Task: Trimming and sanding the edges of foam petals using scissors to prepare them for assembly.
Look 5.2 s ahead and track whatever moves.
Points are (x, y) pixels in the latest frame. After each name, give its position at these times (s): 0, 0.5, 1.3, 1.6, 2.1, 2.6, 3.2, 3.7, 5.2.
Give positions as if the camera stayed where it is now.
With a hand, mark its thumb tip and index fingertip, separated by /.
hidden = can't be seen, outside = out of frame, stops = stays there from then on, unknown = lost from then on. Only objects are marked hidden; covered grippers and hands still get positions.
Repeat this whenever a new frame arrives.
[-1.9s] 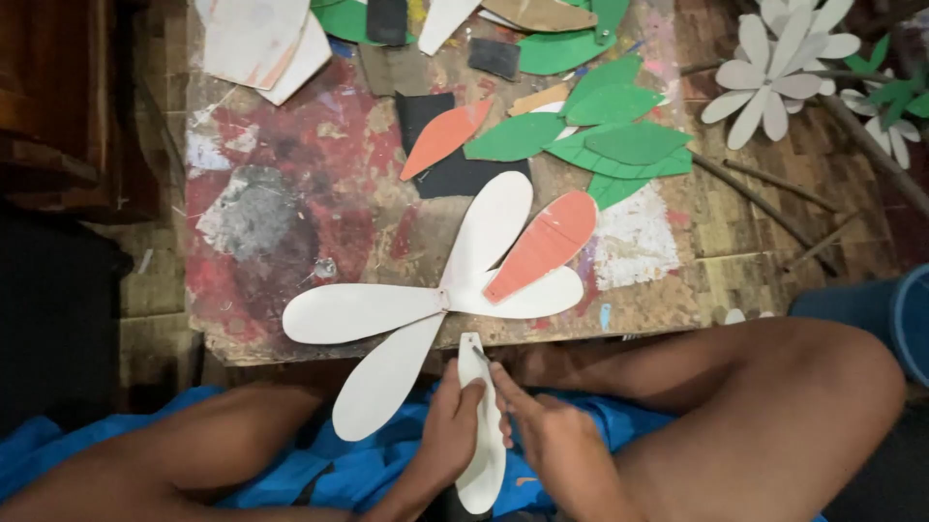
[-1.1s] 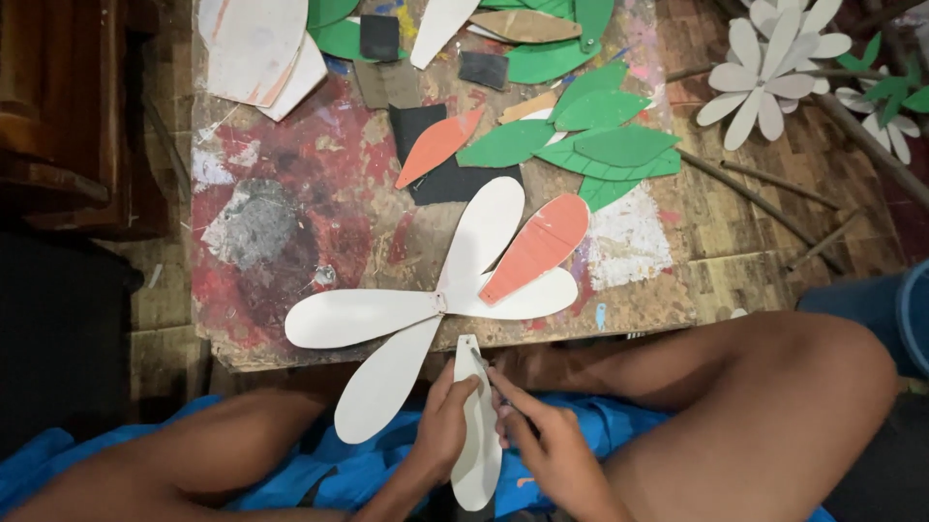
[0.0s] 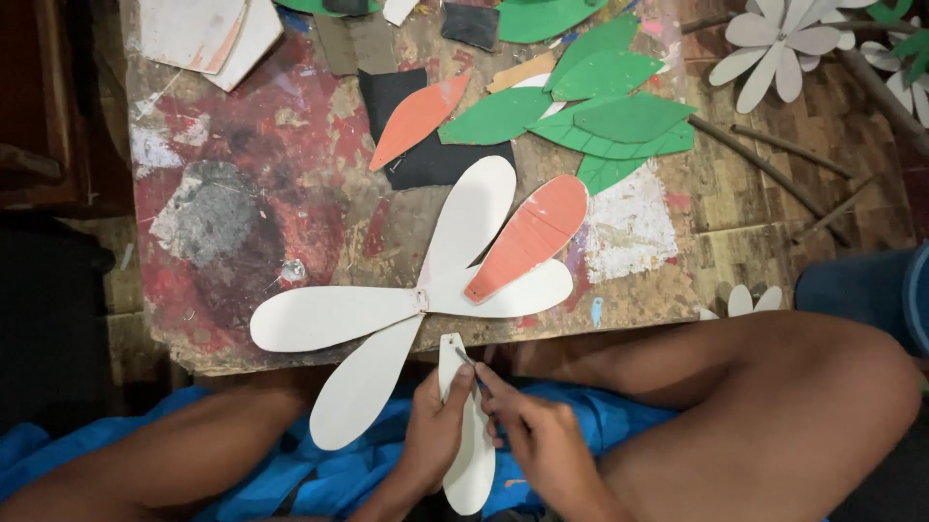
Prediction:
black-handled metal tool: (473, 367) (478, 367) (485, 366) (473, 358) (471, 357) (473, 356) (498, 385) (494, 405) (476, 382)
left hand: (468, 368)/(483, 383) (468, 367)/(482, 378) (465, 352)/(483, 382) (464, 352)/(479, 379) (467, 354)/(483, 381) (467, 353)/(482, 385) (468, 353)/(482, 382) (459, 354)/(485, 365) (454, 354)/(484, 367)
right hand: (504, 423)/(481, 383) (509, 423)/(488, 366) (515, 396)/(490, 361) (507, 398)/(487, 359) (501, 405)/(484, 362) (507, 408)/(488, 360) (508, 401)/(506, 405) (496, 401)/(490, 434) (487, 400)/(481, 443)

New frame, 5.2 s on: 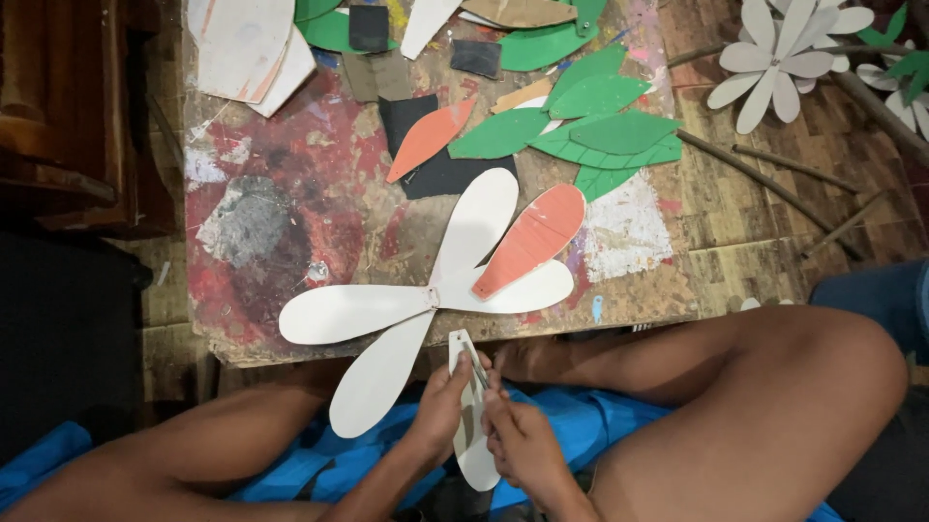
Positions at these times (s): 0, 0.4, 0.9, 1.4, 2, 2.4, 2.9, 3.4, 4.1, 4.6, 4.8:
black-handled metal tool: (483, 378) (488, 387) (500, 400) (503, 399) (497, 402) (494, 405) (495, 403) (491, 399) (488, 385) (484, 384) (489, 374)
right hand: (494, 397)/(488, 437) (481, 404)/(491, 419) (515, 376)/(505, 424) (520, 377)/(510, 424) (516, 382)/(505, 427) (513, 382)/(502, 429) (514, 382)/(506, 428) (506, 389)/(508, 427) (499, 385)/(495, 428) (498, 390)/(489, 430) (498, 399)/(505, 420)

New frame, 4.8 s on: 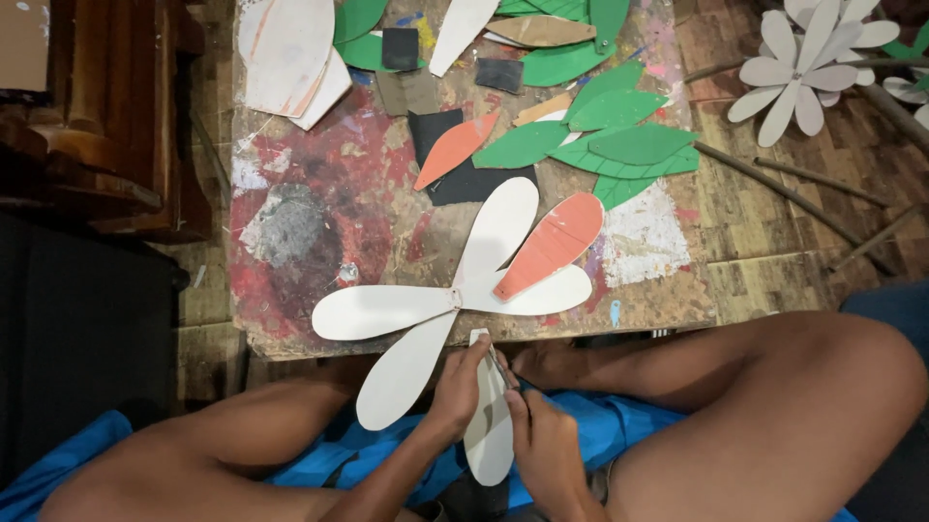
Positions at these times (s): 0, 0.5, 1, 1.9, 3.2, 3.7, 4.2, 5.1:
black-handled metal tool: (504, 376) (564, 375) (523, 380) (528, 378) (519, 381) stops
left hand: (481, 335)/(505, 370) (449, 323)/(503, 365) (487, 358)/(515, 360) (484, 344)/(511, 380) (493, 345)/(511, 366) (495, 347)/(512, 365) stops
right hand: (512, 400)/(519, 421) (573, 373)/(564, 399) (520, 400)/(516, 382) (527, 396)/(522, 386) (516, 403)/(516, 402) (514, 392)/(521, 397) (505, 400)/(522, 407) (518, 389)/(519, 408)

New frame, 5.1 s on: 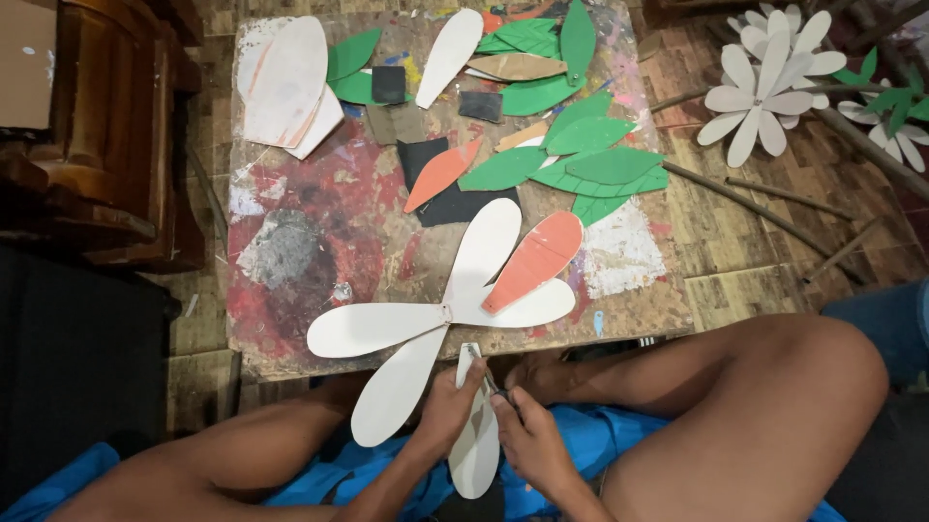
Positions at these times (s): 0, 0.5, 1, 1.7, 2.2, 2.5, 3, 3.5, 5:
single white foam petal: (475, 423) (470, 424) (479, 422) (481, 420) (483, 427) (483, 426) (464, 412) (373, 296) (373, 296)
black-handled metal tool: (496, 390) (496, 396) (498, 385) (518, 372) (520, 373) (515, 378) (518, 377) (538, 339) (478, 371)
left hand: (479, 362)/(484, 392) (478, 358)/(486, 390) (469, 354)/(493, 382) (490, 381)/(492, 379) (497, 398)/(487, 370) (499, 391)/(485, 373) (461, 385)/(454, 366) (358, 301)/(365, 290) (430, 334)/(416, 339)
right hand: (497, 402)/(499, 420) (509, 389)/(498, 415) (496, 409)/(489, 413) (515, 387)/(509, 403) (515, 382)/(510, 400) (509, 394)/(505, 400) (514, 393)/(511, 397) (535, 355)/(530, 377) (482, 392)/(475, 356)

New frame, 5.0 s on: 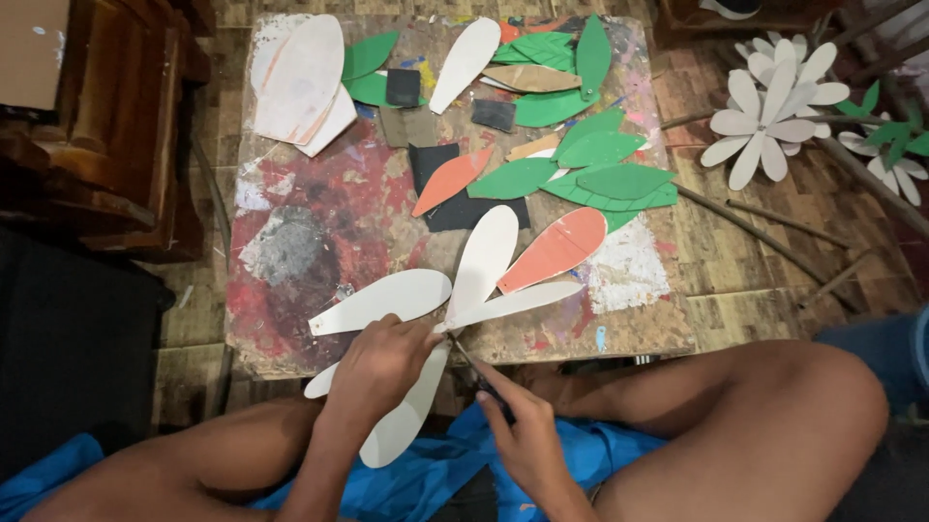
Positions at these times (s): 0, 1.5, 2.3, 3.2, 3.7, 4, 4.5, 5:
black-handled metal tool: (480, 378) (561, 353) (546, 422) (501, 399) (499, 405) (524, 397) (511, 399) (504, 399)
joined white petal pair with orange and brown backs: (447, 328) (469, 363) (493, 379) (481, 385) (482, 388) (483, 389) (469, 379) (476, 373)
left hand: (435, 339)/(420, 344) (465, 374)/(473, 365) (491, 397)/(490, 392) (483, 392)/(495, 402) (484, 402)/(496, 402) (485, 407)/(503, 384) (474, 396)/(478, 369) (477, 398)/(475, 364)
right hand: (484, 400)/(479, 364) (561, 371)/(563, 337) (545, 447)/(540, 398) (518, 442)/(501, 398) (510, 447)/(505, 398) (526, 429)/(523, 385) (524, 446)/(516, 398) (523, 450)/(511, 405)

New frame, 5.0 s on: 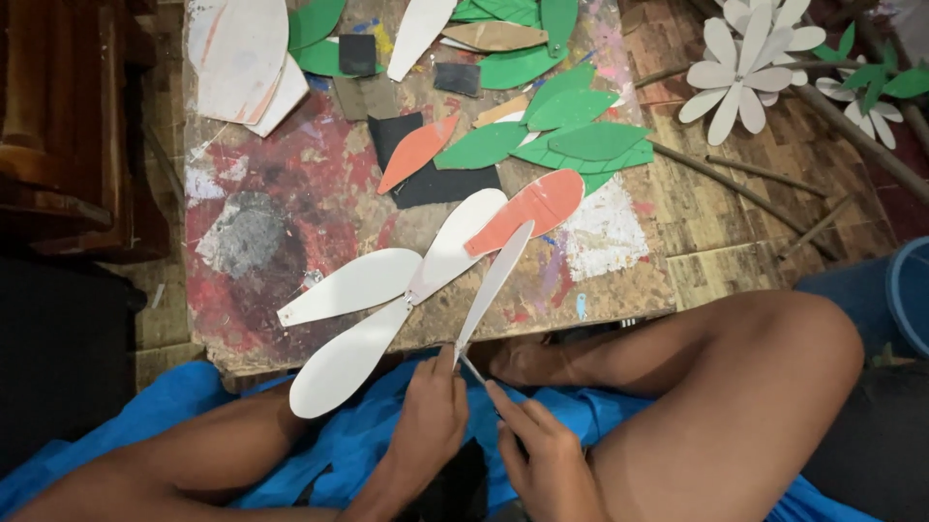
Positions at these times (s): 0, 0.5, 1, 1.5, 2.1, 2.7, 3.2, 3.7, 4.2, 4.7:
black-handled metal tool: (483, 383) (479, 380) (484, 377) (506, 391) (516, 403) (500, 383) (499, 377) (498, 377) stops
joined white petal pair with orange and brown backs: (456, 358) (458, 362) (464, 355) (477, 349) (474, 344) (485, 348) (491, 355) (490, 360) (491, 355) (358, 283)
left hand: (458, 383)/(454, 349) (459, 385)/(453, 351) (460, 393)/(458, 368) (477, 392)/(467, 348) (463, 385)/(458, 335) (484, 390)/(471, 339) (481, 396)/(478, 350) (477, 404)/(479, 355) (474, 399)/(477, 352) (379, 319)/(343, 285)
right hand: (504, 433)/(491, 389) (500, 441)/(489, 387) (507, 431)/(490, 384) (517, 434)/(508, 385) (527, 429)/(513, 392) (508, 411)/(502, 397) (498, 394)/(490, 385) (499, 400)/(490, 379) (499, 396)/(484, 380) (497, 397)/(483, 382)

